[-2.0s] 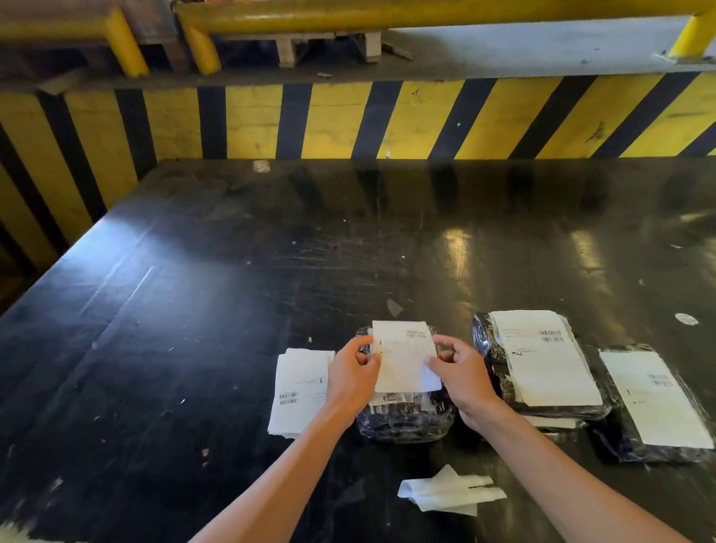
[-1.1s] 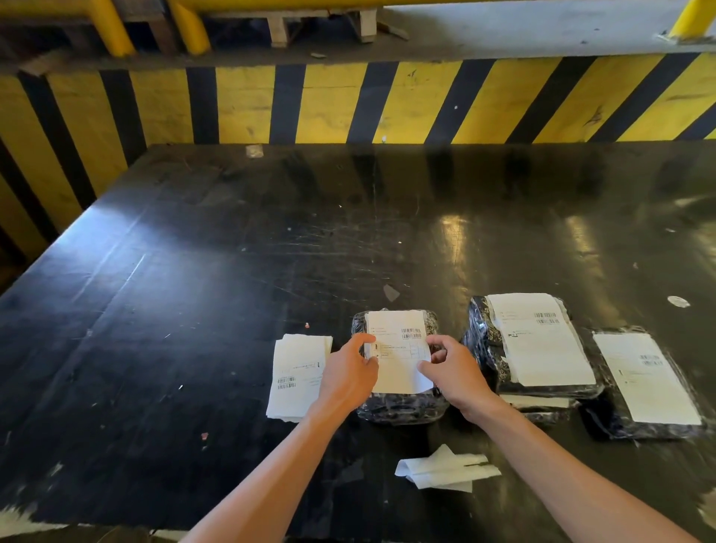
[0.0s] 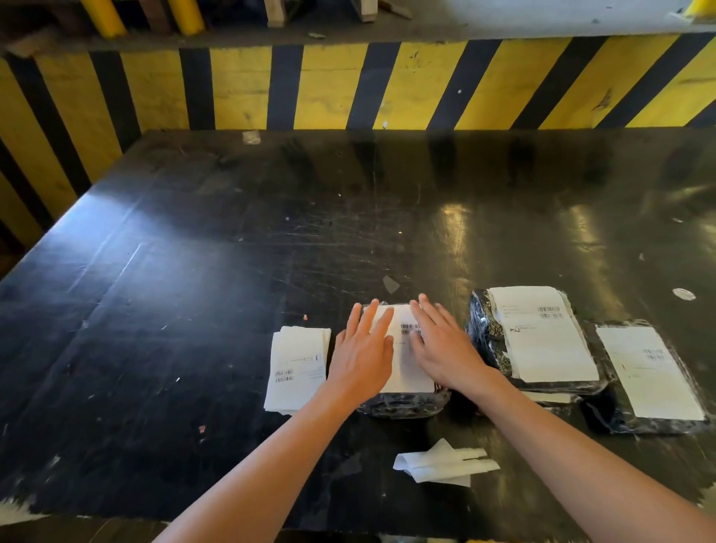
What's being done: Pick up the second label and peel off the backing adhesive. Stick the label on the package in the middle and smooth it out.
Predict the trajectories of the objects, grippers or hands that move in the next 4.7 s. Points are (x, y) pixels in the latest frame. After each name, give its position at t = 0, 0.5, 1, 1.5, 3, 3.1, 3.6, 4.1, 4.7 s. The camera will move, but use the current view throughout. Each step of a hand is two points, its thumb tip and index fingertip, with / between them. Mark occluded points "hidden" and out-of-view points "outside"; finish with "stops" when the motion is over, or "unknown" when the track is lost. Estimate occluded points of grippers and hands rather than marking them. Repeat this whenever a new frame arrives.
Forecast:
left hand: (388, 334)/(388, 304) (391, 335)/(387, 305) (387, 334)/(386, 304) (380, 390)/(387, 353) (376, 350)/(374, 318) (376, 351)/(374, 317) (404, 345)/(406, 316) (396, 378)/(395, 347) (371, 413)/(377, 380)
right hand: (410, 327)/(413, 297) (413, 379)/(414, 340) (438, 411)/(426, 378) (413, 371)/(417, 335) (407, 392)/(408, 354) (405, 408)/(403, 367) (415, 382)/(417, 345) (418, 384)/(418, 348) (416, 388)/(417, 349)

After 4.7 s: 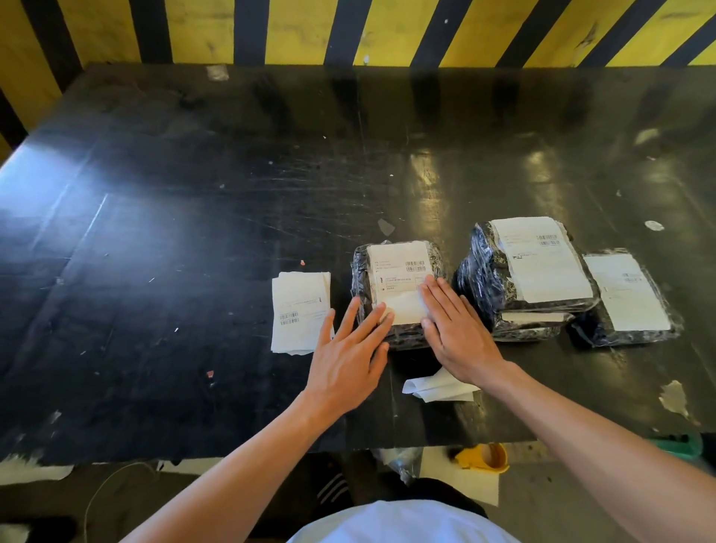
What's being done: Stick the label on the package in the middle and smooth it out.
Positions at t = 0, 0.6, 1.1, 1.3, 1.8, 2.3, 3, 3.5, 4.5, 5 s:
white shipping label: (402, 282) (401, 286) (390, 293) (392, 286) (393, 283) (393, 274) (432, 204) (611, 229) (618, 290) (625, 280)
black plastic-wrapped package: (399, 290) (399, 290) (396, 293) (399, 286) (399, 286) (397, 282) (435, 211) (613, 237) (608, 297) (616, 290)
left hand: (385, 342)/(387, 313) (383, 284)/(364, 251) (376, 286)/(357, 256) (382, 279)/(364, 250) (376, 273)/(363, 246) (373, 267)/(363, 249) (425, 194)/(405, 159) (648, 224)/(619, 183) (662, 261)/(655, 226) (364, 262)/(371, 239)
right hand: (426, 317)/(423, 283) (429, 276)/(431, 247) (423, 282)/(427, 252) (428, 277)/(432, 246) (428, 272)/(432, 243) (429, 262)/(429, 238) (488, 189)/(492, 152) (693, 223)/(691, 187) (672, 236)/(665, 210) (438, 232)/(434, 203)

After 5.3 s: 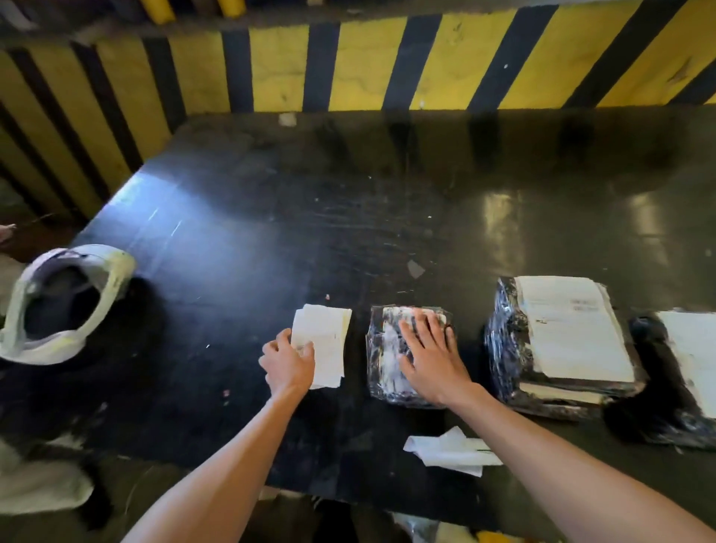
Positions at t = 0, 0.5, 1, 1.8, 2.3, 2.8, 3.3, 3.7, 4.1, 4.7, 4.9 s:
white shipping label: (321, 345) (322, 345) (356, 289) (493, 312) (510, 302) (522, 318) (518, 336) (517, 340) (503, 326) (421, 296) (397, 289)
left hand: (308, 342)/(288, 333) (296, 337)/(295, 341) (335, 292)/(333, 299) (497, 300)/(503, 286) (516, 304)/(529, 295) (520, 303)/(526, 292) (516, 299)/(515, 297) (506, 297)/(512, 304) (492, 308)/(506, 311) (392, 304)/(401, 305) (365, 300)/(371, 299)
right hand: (400, 350)/(404, 315) (401, 351)/(403, 316) (415, 308)/(415, 296) (526, 287)/(513, 292) (542, 292)/(532, 300) (543, 289)/(529, 296) (530, 293)/(514, 301) (527, 306)/(514, 311) (523, 303)/(500, 312) (531, 313)/(525, 317) (545, 305)/(542, 308)

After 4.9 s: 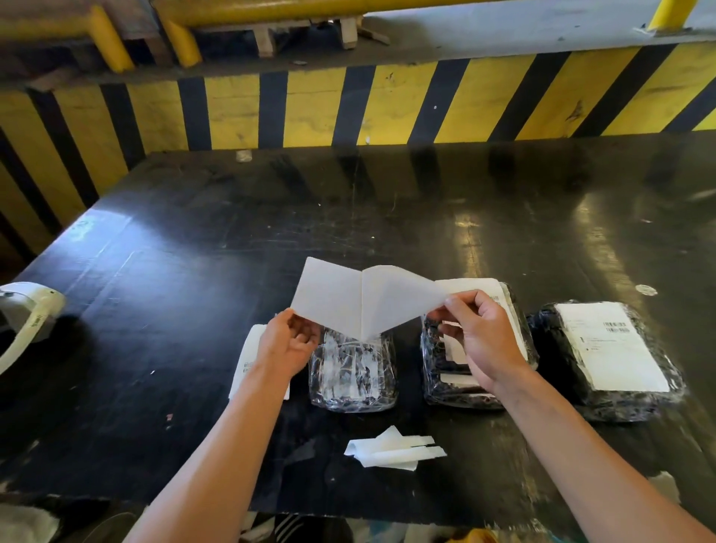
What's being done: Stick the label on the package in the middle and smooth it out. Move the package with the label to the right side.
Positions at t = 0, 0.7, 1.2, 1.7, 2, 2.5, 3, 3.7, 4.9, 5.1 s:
white shipping label: (330, 298) (314, 291) (314, 316) (334, 306) (338, 304) (338, 316) (333, 326) (338, 298) (351, 345) (353, 348)
label backing paper: (401, 299) (354, 369) (378, 441) (381, 449) stops
left hand: (301, 310)/(306, 309) (281, 290)/(291, 288) (295, 315)/(302, 313) (317, 307)/(325, 304) (319, 304)/(328, 298) (320, 331)/(319, 324) (314, 329)/(299, 291) (315, 290)/(323, 278) (321, 343)/(321, 325) (322, 344)/(322, 325)
right hand: (446, 298)/(444, 301) (377, 369)/(366, 357) (401, 447)/(387, 437) (361, 362)/(366, 337) (369, 333)/(368, 307) (363, 322)/(363, 307) (355, 326)/(365, 285) (361, 279)/(385, 238) (380, 338)/(372, 323) (380, 340)/(376, 323)

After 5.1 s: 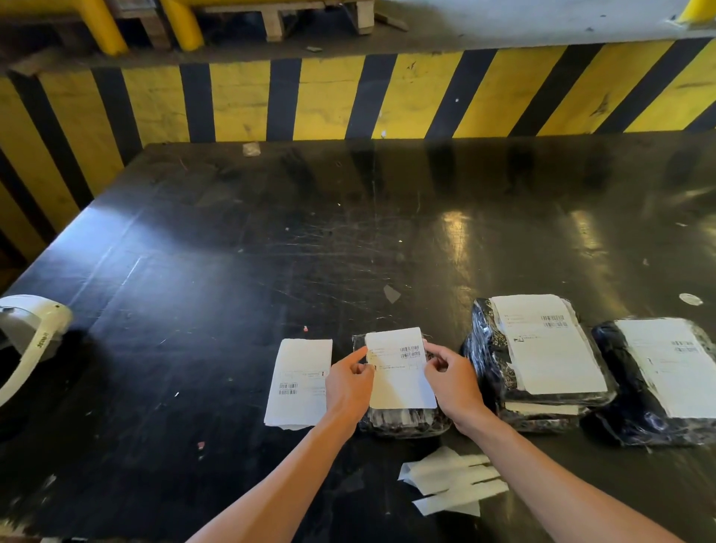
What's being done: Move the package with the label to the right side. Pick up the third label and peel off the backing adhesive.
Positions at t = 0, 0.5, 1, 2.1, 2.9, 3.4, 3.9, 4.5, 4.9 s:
left hand: (366, 364)/(362, 343) (369, 366)/(364, 348) (370, 373)/(362, 351) (393, 370)/(389, 338) (392, 373)/(389, 339) (383, 400)/(385, 364) (348, 457)/(371, 422) (382, 380)/(380, 346) (382, 380)/(381, 346)
right hand: (429, 361)/(422, 341) (429, 367)/(422, 347) (419, 385)/(418, 351) (403, 361)/(404, 332) (435, 452)/(417, 421) (408, 384)/(409, 350) (407, 385)/(410, 350) (409, 392)/(408, 358) (398, 409)/(397, 370)

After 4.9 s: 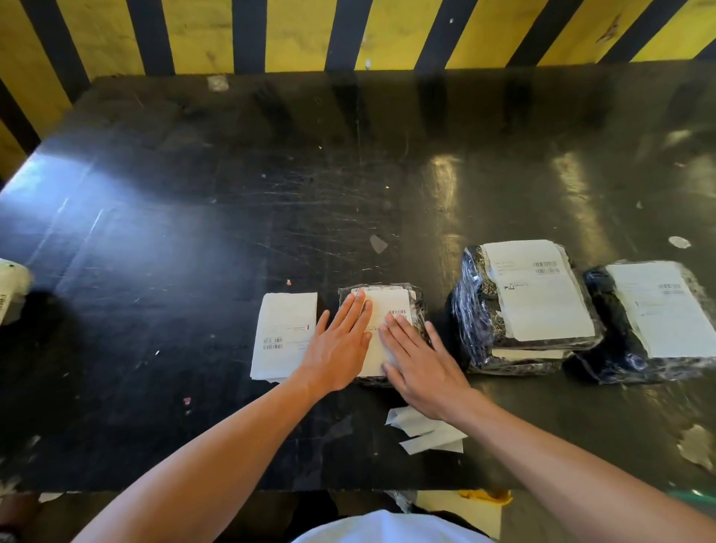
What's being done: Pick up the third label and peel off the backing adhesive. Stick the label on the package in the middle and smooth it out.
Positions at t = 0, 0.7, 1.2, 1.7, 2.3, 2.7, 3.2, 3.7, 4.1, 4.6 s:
left hand: (369, 332)/(367, 298) (369, 333)/(366, 298) (370, 334)/(366, 299) (376, 322)/(380, 289) (363, 334)/(362, 305) (378, 359)/(376, 325) (370, 379)/(372, 346) (355, 405)/(367, 371) (360, 340)/(348, 302) (368, 325)/(350, 290)
right hand: (386, 359)/(385, 322) (422, 403)/(415, 361) (424, 415)/(410, 377) (403, 347)/(401, 314) (403, 350)/(402, 316) (402, 351)/(401, 316) (402, 352)/(403, 316) (403, 352)/(402, 317) (410, 331)/(413, 299) (414, 325)/(419, 294)

